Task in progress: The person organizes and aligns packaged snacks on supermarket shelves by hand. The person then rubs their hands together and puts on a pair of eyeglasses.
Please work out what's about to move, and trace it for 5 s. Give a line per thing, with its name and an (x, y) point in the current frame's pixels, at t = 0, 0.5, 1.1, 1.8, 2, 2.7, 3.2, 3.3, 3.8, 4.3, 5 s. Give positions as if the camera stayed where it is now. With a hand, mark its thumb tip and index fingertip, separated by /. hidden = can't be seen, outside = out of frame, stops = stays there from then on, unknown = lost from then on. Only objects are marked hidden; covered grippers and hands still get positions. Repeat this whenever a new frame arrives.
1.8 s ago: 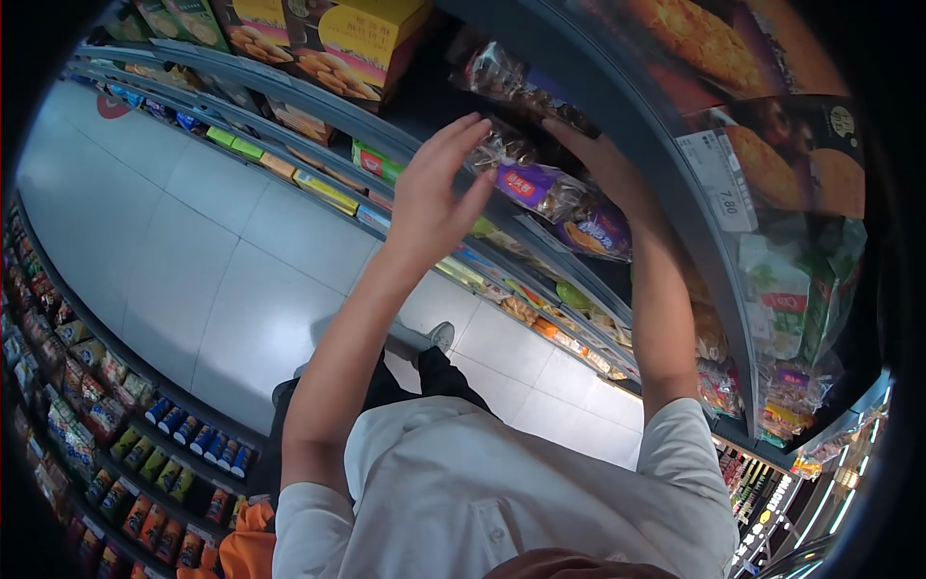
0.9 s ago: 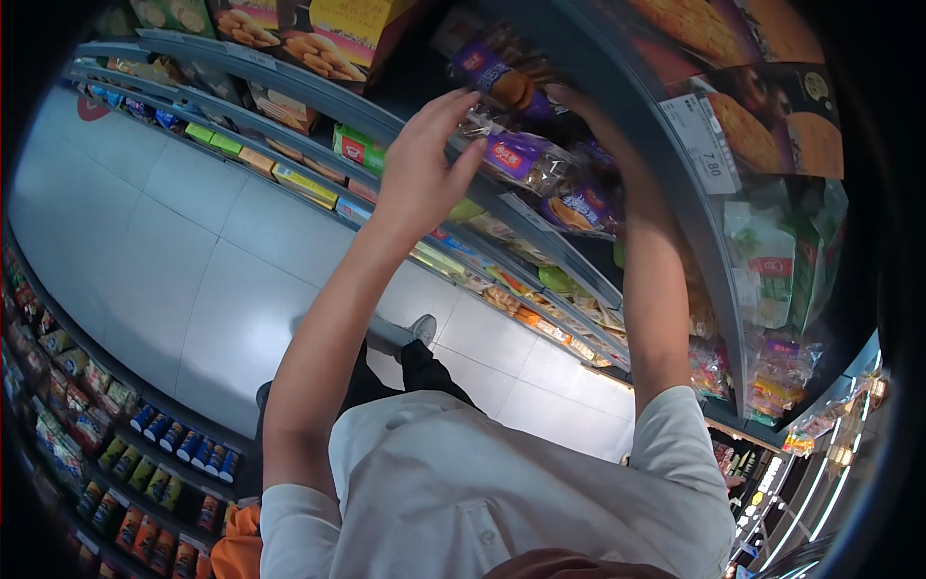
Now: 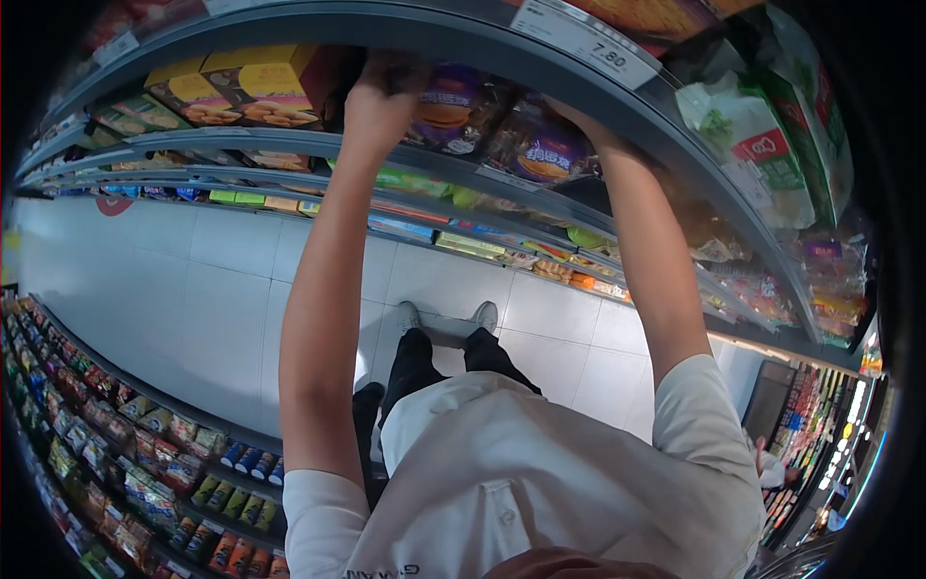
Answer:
purple-label dorayaki pack: (449, 109) (439, 114) (426, 99) stops
purple-label dorayaki pack: (543, 148) (544, 150) (562, 152) (555, 151) (554, 153) (551, 152) (543, 147) (543, 149) (542, 137) (533, 135) (528, 132)
purple-label dorayaki pack: hidden hidden (632, 170) (629, 176) (631, 178) (629, 184) (628, 184) (630, 187) (645, 199) stops
left hand: (423, 70)/(408, 55) (434, 81)/(414, 56) (554, 155)/(567, 130) (557, 126)/(566, 116) (558, 129)/(566, 116) (559, 126)/(571, 116) (558, 123)/(561, 109) (562, 126)/(567, 109) (618, 181)/(639, 165) (613, 177)/(632, 164) (613, 177)/(628, 161)
right hand: (523, 63)/(543, 38) (572, 170)/(590, 130) (619, 164)/(637, 150) (645, 155)/(657, 138) (646, 158)/(658, 141) (643, 186)/(647, 175) (639, 181)/(645, 171) (638, 183)/(644, 173) (658, 134)/(663, 125) (665, 133)/(669, 122) (671, 136)/(673, 124)

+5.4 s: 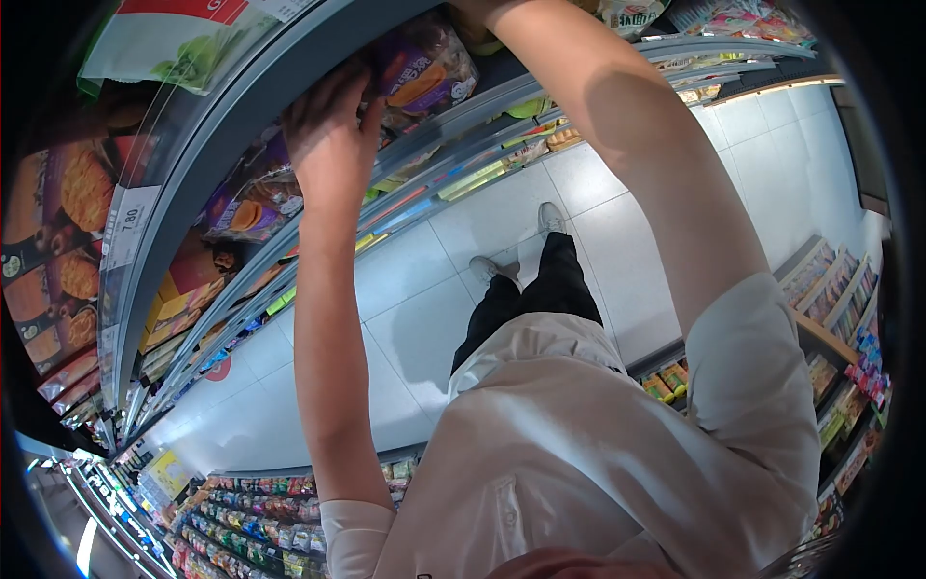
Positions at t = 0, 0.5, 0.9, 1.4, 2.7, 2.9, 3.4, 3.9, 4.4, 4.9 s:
purple-label dorayaki pack: (292, 159) (292, 159) (289, 159) hidden (327, 135) (317, 148) stops
purple-label dorayaki pack: (422, 77) (422, 77) (422, 77) (416, 77) (410, 69) (402, 76) (400, 81) (405, 103) (456, 189) (473, 209)
left hand: (375, 97)/(364, 72) (375, 96)/(364, 70) (376, 90)/(354, 56) (366, 94)/(344, 61) (332, 131)/(297, 102) (317, 226)/(285, 208) (390, 335)/(373, 324) (469, 249)/(406, 199) (450, 246)/(457, 168) (400, 215)/(377, 166)
right hand: outside outside outside (370, 5)/outside (475, 73)/(468, 14) (489, 89)/(495, 35) (457, 53)/(455, 35) (487, 71)/(496, 65) (428, 312)/(429, 310) (508, 202)/(498, 143)

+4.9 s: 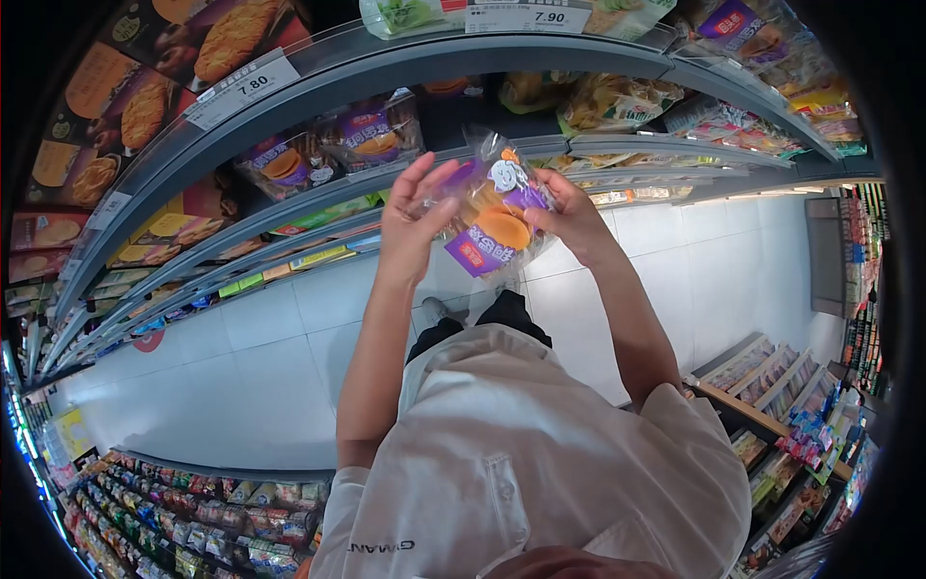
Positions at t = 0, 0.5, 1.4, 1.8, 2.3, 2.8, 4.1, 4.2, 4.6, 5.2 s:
purple-label dorayaki pack: (493, 214) (489, 183) (515, 177) (514, 139) (479, 104) (468, 114) (461, 110) (457, 111) (454, 109) (458, 101)
left hand: (454, 194)/(438, 158) (434, 179)/(456, 183) (504, 201)/(478, 159) (490, 165)/(448, 126) (442, 189)/(411, 159) (437, 174)/(401, 147) (426, 166)/(391, 144) (426, 168)/(393, 147) (428, 168)/(393, 144) (383, 205)/(355, 180)
right hand: (524, 213)/(521, 175) (529, 213)/(553, 155) (544, 171)/(538, 145) (556, 125)/(548, 120) (522, 66)/(521, 51) (492, 86)/(503, 67) (473, 124)/(495, 98) (477, 109)/(494, 94) (479, 114)/(497, 93) (476, 148)/(487, 126)

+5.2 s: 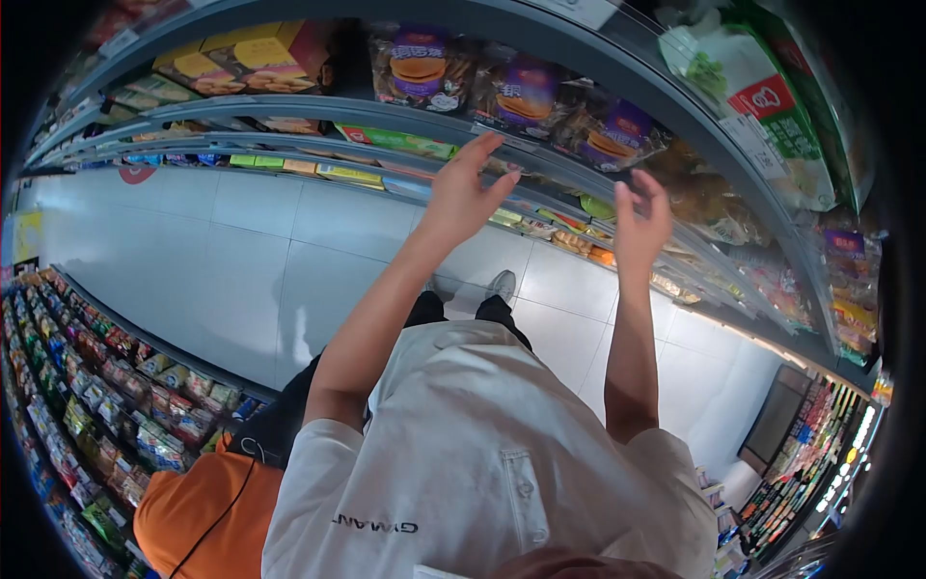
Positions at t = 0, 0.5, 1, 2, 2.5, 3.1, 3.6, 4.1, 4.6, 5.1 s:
left hand: (512, 177)/(496, 136) (429, 240)/(419, 216) (412, 277)/(404, 257) (438, 325)/(422, 313) (448, 329)/(432, 318) (440, 343)/(424, 332) (436, 361)/(419, 350) (458, 358)/(440, 347) (454, 359)/(436, 348) (435, 351)/(420, 340)
right hand: (619, 185)/(636, 173) (524, 103)/(546, 77) (521, 89)/(543, 64) (753, 361)/(767, 343) (790, 530)/(810, 522) (801, 503)/(812, 495) (582, 358)/(579, 334) (585, 341)/(585, 332) (587, 351)/(586, 346) (580, 337)/(579, 332)

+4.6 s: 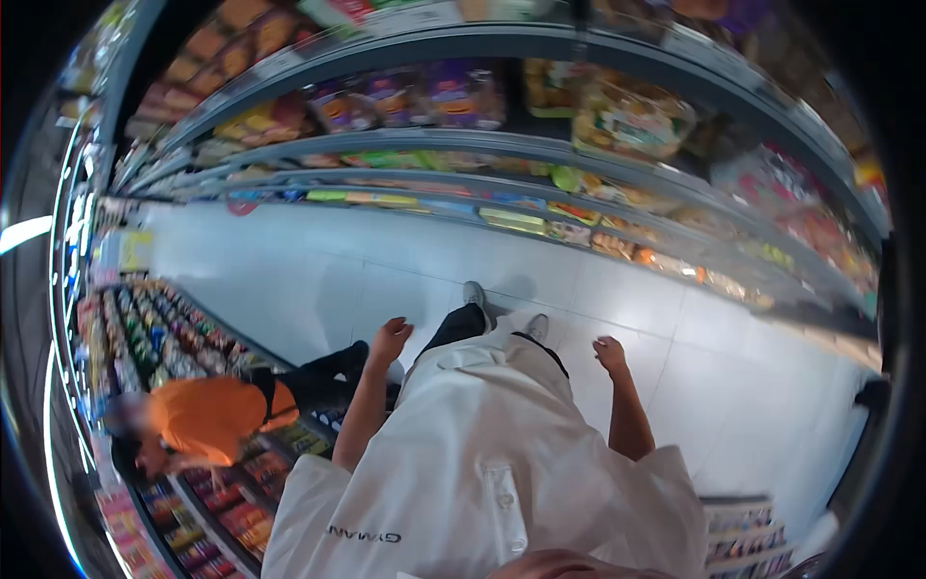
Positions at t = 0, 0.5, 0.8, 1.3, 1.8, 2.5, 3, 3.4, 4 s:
clear bag of soft bread rolls: (634, 116) (634, 116) (634, 116) (634, 116) (634, 116) (630, 118) (599, 109) (608, 112) (630, 123)
left hand: (414, 326)/(406, 319) (399, 317)/(394, 311) (396, 326)/(393, 320) (401, 324)/(398, 317) (407, 321)/(404, 316) (538, 82)/(519, 54) (533, 67)/(529, 35) (546, 62)/(542, 27) (557, 63)/(546, 33)
right hand: (595, 346)/(599, 343) (579, 326)/(585, 324) (576, 327)/(582, 325) (568, 321)/(576, 317) (571, 329)/(578, 325) (664, 130)/(701, 118) (665, 139)/(668, 135) (663, 127)/(670, 124) (688, 140)/(696, 137)

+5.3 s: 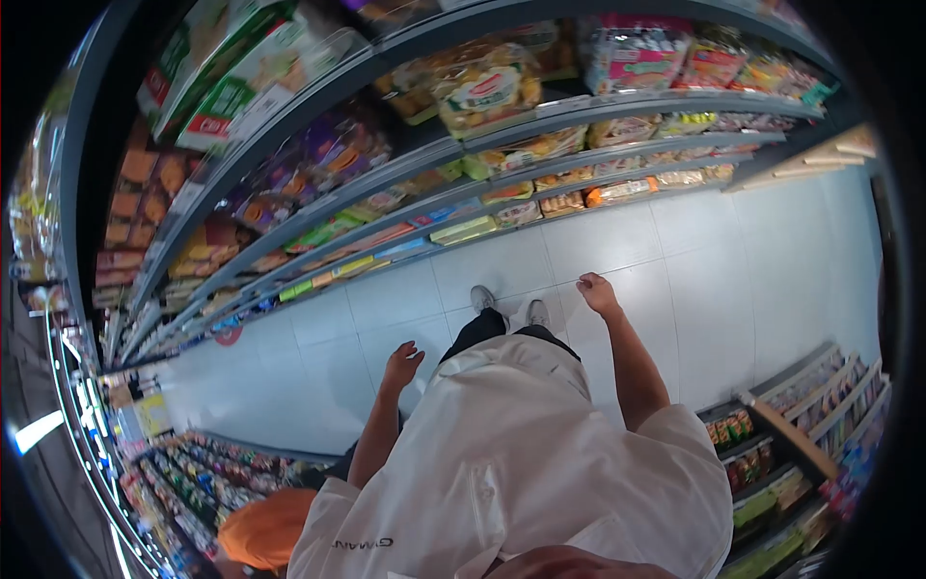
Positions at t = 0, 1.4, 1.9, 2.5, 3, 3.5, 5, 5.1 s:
left hand: (422, 353)/(411, 342) (374, 391)/(373, 389) (366, 393)/(367, 390) (370, 406)/(376, 408) (308, 380)/(314, 383) (305, 394)/(311, 397) (250, 362)/(254, 362) (244, 358)/(248, 357)
right hand: (577, 284)/(580, 279) (473, 304)/(480, 295) (438, 306)/(445, 296) (393, 289)/(399, 282) (352, 275)/(356, 270) (322, 290)/(329, 283) (283, 317)/(291, 312) (287, 322)/(296, 320)

